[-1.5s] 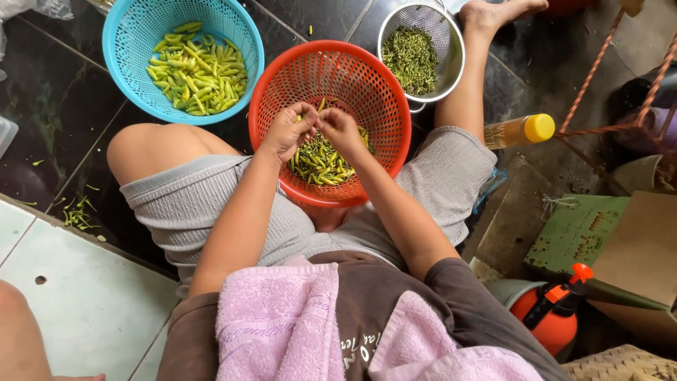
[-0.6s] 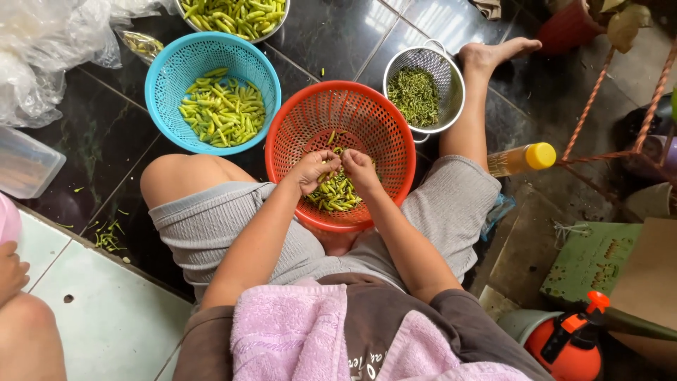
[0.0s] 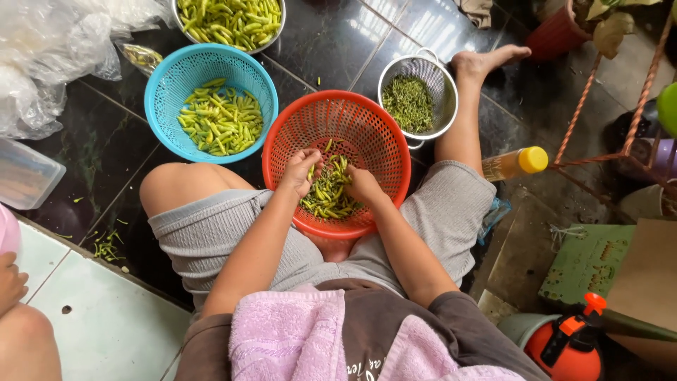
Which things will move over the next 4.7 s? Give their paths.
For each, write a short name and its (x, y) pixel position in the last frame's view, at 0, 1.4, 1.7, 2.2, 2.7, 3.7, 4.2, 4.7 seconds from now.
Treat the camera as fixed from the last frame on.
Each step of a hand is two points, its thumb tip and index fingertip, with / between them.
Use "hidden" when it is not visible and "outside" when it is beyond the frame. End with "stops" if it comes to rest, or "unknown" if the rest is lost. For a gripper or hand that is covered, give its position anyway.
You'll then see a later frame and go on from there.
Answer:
left hand: (320, 152)/(316, 151) (339, 173)/(342, 171) (335, 170)/(337, 166) (311, 151)/(315, 153) (328, 157)/(326, 161) (296, 135)/(286, 119) (334, 162)/(331, 160) (340, 168)/(338, 166)
right hand: (345, 185)/(346, 174) (335, 162)/(338, 159) (351, 153)/(349, 156) (337, 166)/(341, 158) (332, 163)/(334, 163) (339, 176)/(343, 172) (334, 169)/(334, 168) (339, 163)/(337, 167)

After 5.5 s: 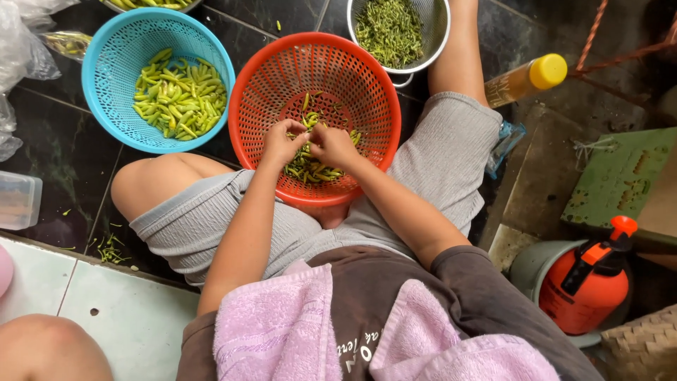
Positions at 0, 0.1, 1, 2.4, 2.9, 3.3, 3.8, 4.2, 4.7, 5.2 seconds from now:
handful of green chilies: (295, 134) (298, 133) (287, 128) (299, 132) (307, 155) hidden hidden hidden hidden hidden
handful of green chilies: hidden hidden hidden hidden hidden hidden (306, 132) (295, 125) (288, 127) (302, 129)
left hand: (308, 136)/(306, 128) (309, 131)/(308, 127) (300, 127)/(294, 120) (315, 129)/(310, 126) (315, 164)/(313, 163) (208, 91)/(186, 81) (315, 133)/(314, 131) (295, 115)/(298, 112) (304, 124)/(298, 118) (310, 123)/(308, 118)
right hand: (309, 145)/(314, 141) (311, 136)/(311, 134) (316, 141)/(322, 137) (314, 132)/(317, 130) (322, 156)/(325, 155) (325, 134)/(333, 131) (312, 137)/(312, 138) (339, 126)/(334, 121) (332, 140)/(329, 135) (316, 127)/(317, 127)

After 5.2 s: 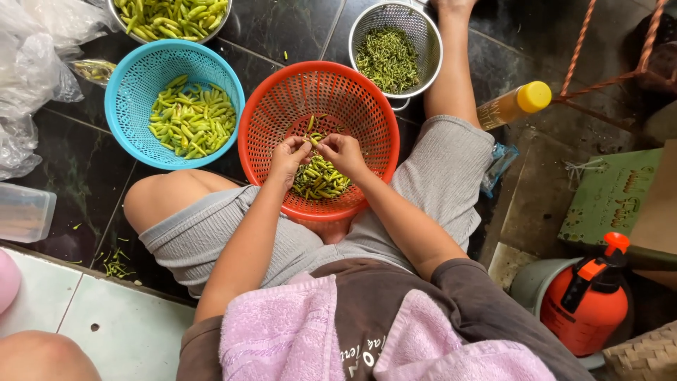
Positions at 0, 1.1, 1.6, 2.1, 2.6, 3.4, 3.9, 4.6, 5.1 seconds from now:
left hand: (311, 142)/(310, 138) (319, 155)/(320, 150) (310, 138)/(314, 136) (315, 139)/(315, 141) (294, 133)/(294, 129) (303, 133)/(303, 134) (314, 141)/(309, 136) (316, 144)/(316, 147) (298, 127)/(299, 133)
right hand: (317, 146)/(318, 147) (334, 118)/(339, 128) (311, 150)/(312, 149) (321, 143)/(323, 143) (325, 175)/(320, 170) (313, 158)/(315, 158) (320, 143)/(321, 140) (310, 149)/(307, 147) (313, 170)/(312, 166)

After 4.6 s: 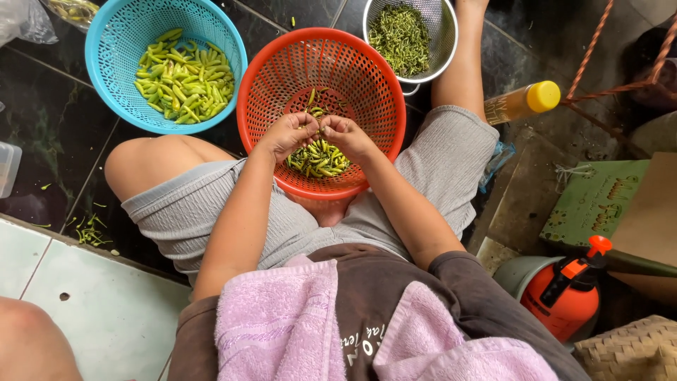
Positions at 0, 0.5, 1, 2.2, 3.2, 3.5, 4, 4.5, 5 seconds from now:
handful of green chilies: (306, 129) (296, 119) (305, 125) (217, 101) hidden hidden hidden hidden hidden
handful of green chilies: hidden hidden hidden hidden (302, 104) (302, 107) (280, 99) (285, 113) (301, 108)
left hand: (320, 124)/(319, 127) (302, 104)/(301, 110) (321, 126)/(319, 123) (213, 85)/(200, 84) (297, 98)/(289, 89) (309, 104)/(310, 107) (277, 91)/(278, 89) (288, 92)/(285, 93) (307, 100)/(303, 104)
right hand: (315, 128)/(311, 125) (313, 151)/(312, 146) (325, 117)/(323, 119) (334, 67)/(338, 71) (309, 104)/(309, 101) (317, 103)/(315, 107) (283, 150)/(292, 143) (291, 149)/(293, 141) (307, 108)/(310, 98)

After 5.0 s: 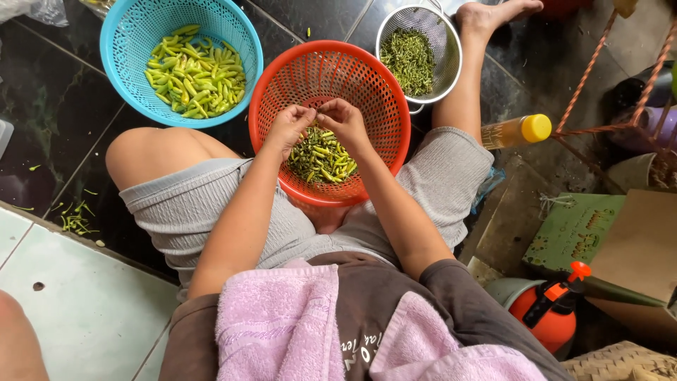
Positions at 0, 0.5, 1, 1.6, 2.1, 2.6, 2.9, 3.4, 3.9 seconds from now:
handful of green chilies: (308, 115) (314, 126) (302, 127) (313, 130) (309, 123) (315, 127) (303, 120) (309, 122) (308, 125)
left hand: (316, 108)/(311, 112) (326, 134)/(324, 132) (307, 110)/(310, 109) (325, 121)/(324, 123) (326, 123)/(317, 119) (333, 131)/(331, 126) (305, 102)/(310, 107) (325, 120)/(321, 118) (325, 124)/(322, 120)
right hand: (315, 116)/(318, 107) (325, 122)/(319, 130) (324, 143)/(326, 138) (330, 121)/(328, 134) (323, 137)/(320, 136) (330, 126)/(330, 139) (325, 174)/(333, 174) (325, 125)/(327, 118) (335, 122)/(334, 127)

